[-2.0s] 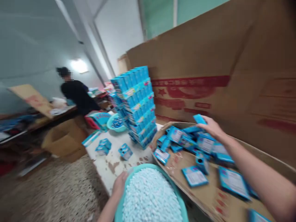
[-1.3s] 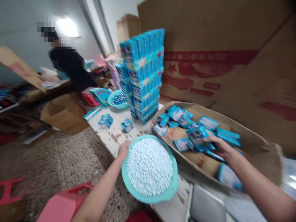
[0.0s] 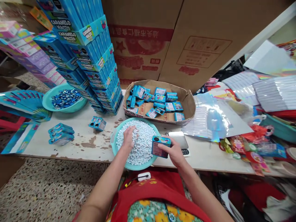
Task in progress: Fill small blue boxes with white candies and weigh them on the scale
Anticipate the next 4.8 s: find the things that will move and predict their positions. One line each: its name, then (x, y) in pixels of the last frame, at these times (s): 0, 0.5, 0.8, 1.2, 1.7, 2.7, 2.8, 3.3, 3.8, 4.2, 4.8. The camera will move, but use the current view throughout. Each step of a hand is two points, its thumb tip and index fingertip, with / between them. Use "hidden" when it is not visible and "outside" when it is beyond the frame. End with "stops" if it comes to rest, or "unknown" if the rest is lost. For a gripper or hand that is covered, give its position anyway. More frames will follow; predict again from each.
small blue candy box: (160, 147) (148, 139) (148, 139) (148, 136) (147, 135) (147, 136) (149, 134) (161, 138) (154, 138) (145, 139) (147, 138)
left hand: (135, 126)/(136, 129) (139, 121)/(139, 124) (139, 120)/(139, 123) (139, 116)/(139, 120) (140, 116)/(140, 121) (140, 117)/(142, 120) (135, 116)/(138, 118) (148, 133)/(146, 130) (140, 123)/(139, 127) (137, 121)/(137, 125) (139, 117)/(139, 123)
right hand: (159, 145)/(160, 138) (146, 142)/(148, 136) (146, 142)/(147, 135) (146, 138)/(147, 131) (146, 137)/(146, 130) (147, 138)/(147, 131) (150, 138)/(152, 131) (160, 140)/(162, 134) (152, 141)/(154, 135) (144, 141)/(145, 134) (146, 138)/(147, 132)

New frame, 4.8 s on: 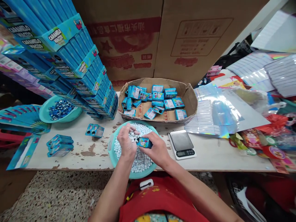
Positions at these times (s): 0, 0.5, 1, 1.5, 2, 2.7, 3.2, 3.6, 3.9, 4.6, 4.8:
small blue candy box: (144, 143) (143, 140) (143, 140) (145, 137) (149, 142) (187, 137) stops
handful of white candies: hidden hidden hidden hidden hidden hidden hidden hidden (140, 136) (133, 133) (133, 133)
left hand: (130, 123)/(131, 130) (132, 121)/(132, 124) (136, 120)/(134, 123) (138, 119)/(135, 122) (148, 125)/(143, 126) (146, 133)/(143, 129) (146, 135)/(142, 131) (143, 134)/(141, 133) (141, 133)/(140, 132) (132, 126)/(134, 129) (132, 128)/(133, 128)
right hand: (141, 145)/(141, 138) (142, 143)/(142, 136) (142, 144)/(143, 136) (142, 143)/(144, 135) (149, 149)/(152, 138) (191, 141)/(193, 133) (214, 145)/(214, 144) (210, 134)/(212, 131) (203, 121)/(204, 118) (160, 109)/(153, 110) (161, 110)/(156, 109)

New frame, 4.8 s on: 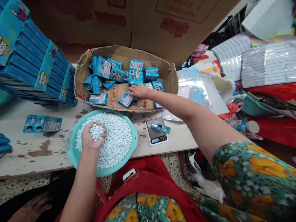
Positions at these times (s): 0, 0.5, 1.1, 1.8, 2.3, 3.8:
small blue candy box: (134, 97) (137, 122) (113, 139) (111, 138) (110, 137) (117, 143)
handful of white candies: (97, 131) (97, 133) (92, 138) (91, 138) (89, 139) (95, 142)
left hand: (95, 124)/(97, 125) (96, 120)/(98, 124) (84, 123)/(89, 128) (81, 120)/(86, 124) (78, 122)/(84, 123) (96, 128)/(96, 130)
right hand: (137, 97)/(131, 95) (136, 129)/(138, 117) (108, 146)/(109, 136) (105, 144)/(108, 133) (104, 145)/(107, 134) (115, 150)/(117, 141)

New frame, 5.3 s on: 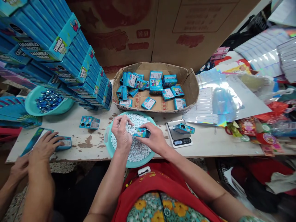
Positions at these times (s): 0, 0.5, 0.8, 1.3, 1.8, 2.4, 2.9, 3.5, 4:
small blue candy box: (141, 133) (139, 134) (138, 128) (139, 131) (143, 132) (140, 132) (143, 133) (148, 148) (214, 148)
left hand: (126, 116)/(127, 120) (128, 113)/(128, 120) (126, 112)/(126, 116) (123, 112)/(125, 117) (130, 112)/(128, 117) (127, 114)/(127, 119) (126, 114)/(124, 119) (132, 120)/(132, 122) (140, 128)/(137, 124)
right hand: (138, 137)/(139, 129) (137, 138)/(138, 130) (135, 139)/(136, 128) (136, 135)/(138, 126) (140, 136)/(142, 128) (137, 138)/(140, 129) (141, 139)/(144, 130) (150, 158)/(150, 143) (214, 149)/(220, 146)

